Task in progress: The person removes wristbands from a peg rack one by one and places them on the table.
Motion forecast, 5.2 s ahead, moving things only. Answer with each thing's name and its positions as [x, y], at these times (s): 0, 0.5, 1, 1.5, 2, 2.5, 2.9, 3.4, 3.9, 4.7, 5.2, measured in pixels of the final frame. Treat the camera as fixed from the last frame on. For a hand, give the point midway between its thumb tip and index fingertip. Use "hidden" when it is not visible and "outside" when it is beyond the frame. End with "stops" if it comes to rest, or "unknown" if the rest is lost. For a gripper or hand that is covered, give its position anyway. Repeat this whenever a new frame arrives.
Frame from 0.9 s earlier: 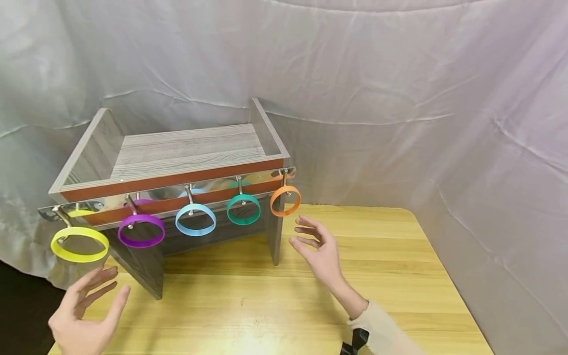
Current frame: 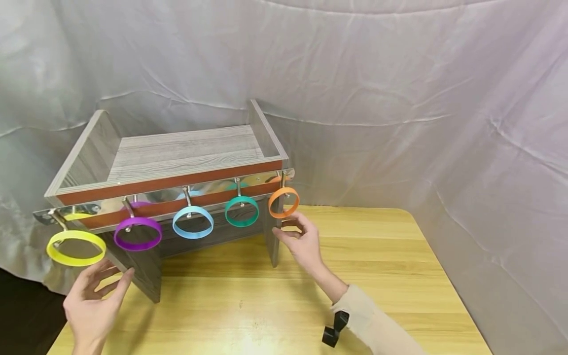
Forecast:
gray wooden peg rack: [183, 197] [183, 197] [184, 198] [187, 198] [192, 196] [196, 194] [198, 193] stops

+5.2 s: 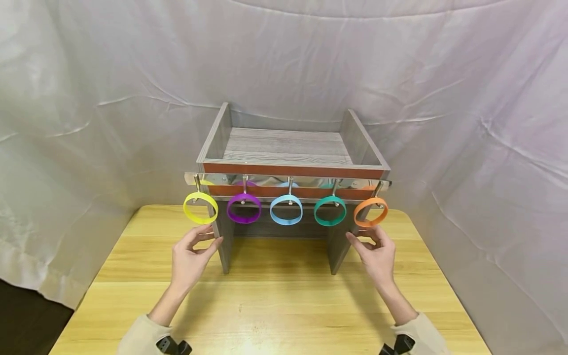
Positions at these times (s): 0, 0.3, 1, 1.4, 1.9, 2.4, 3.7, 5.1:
orange wristband: [371, 213] [371, 213] [371, 213] [371, 213] [371, 213] [372, 212] [379, 217] [391, 234]
right hand: [355, 229] [357, 230] [377, 231] [389, 224] [393, 210] [388, 205] [392, 215] [405, 230]

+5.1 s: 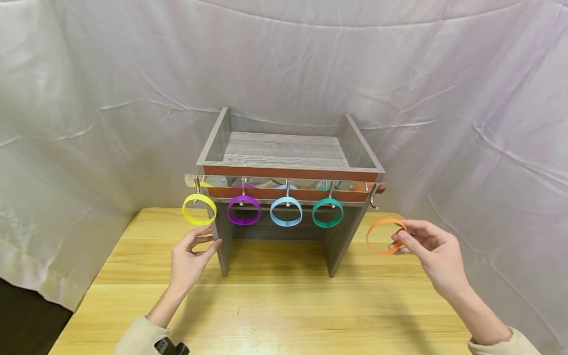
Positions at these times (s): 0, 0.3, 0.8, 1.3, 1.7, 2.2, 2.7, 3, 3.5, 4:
orange wristband: [386, 236] [386, 244] [383, 257] [376, 268] [371, 274] [367, 283] [359, 295] [358, 298] stops
right hand: [399, 232] [399, 239] [394, 251] [386, 262] [380, 269] [375, 279] [369, 288] [367, 289] stops

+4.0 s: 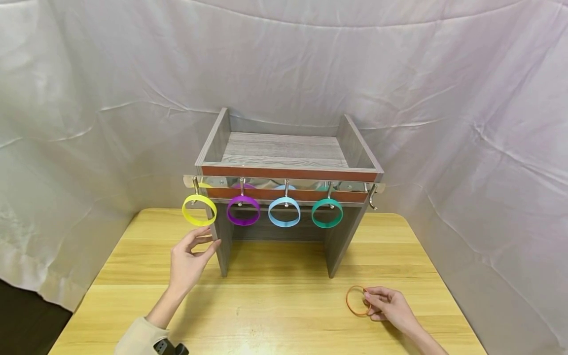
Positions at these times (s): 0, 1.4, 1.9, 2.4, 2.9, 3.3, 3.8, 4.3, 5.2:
right hand: [366, 292] [371, 282] [369, 263] [362, 245] [359, 232] [355, 224] [347, 219] [342, 218] [339, 220]

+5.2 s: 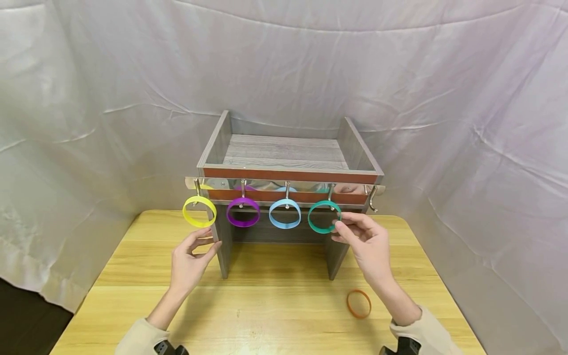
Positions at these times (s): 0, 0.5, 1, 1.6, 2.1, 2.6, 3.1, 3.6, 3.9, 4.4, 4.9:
teal green wristband: [325, 217] [326, 218] [326, 219] [327, 220] [328, 219] [332, 223] [334, 234] [333, 252] [331, 259] [331, 268] [329, 280]
right hand: [339, 221] [340, 222] [342, 221] [343, 221] [345, 220] [349, 223] [350, 235] [347, 252] [345, 258] [345, 268] [342, 280]

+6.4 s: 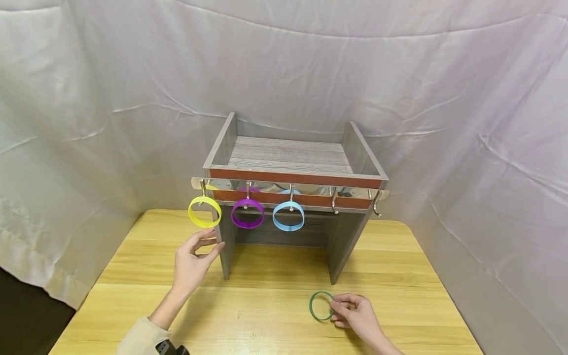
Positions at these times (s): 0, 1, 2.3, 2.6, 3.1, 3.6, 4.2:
right hand: [333, 302] [336, 305] [358, 264] [363, 252] [362, 243] [359, 239] [358, 238]

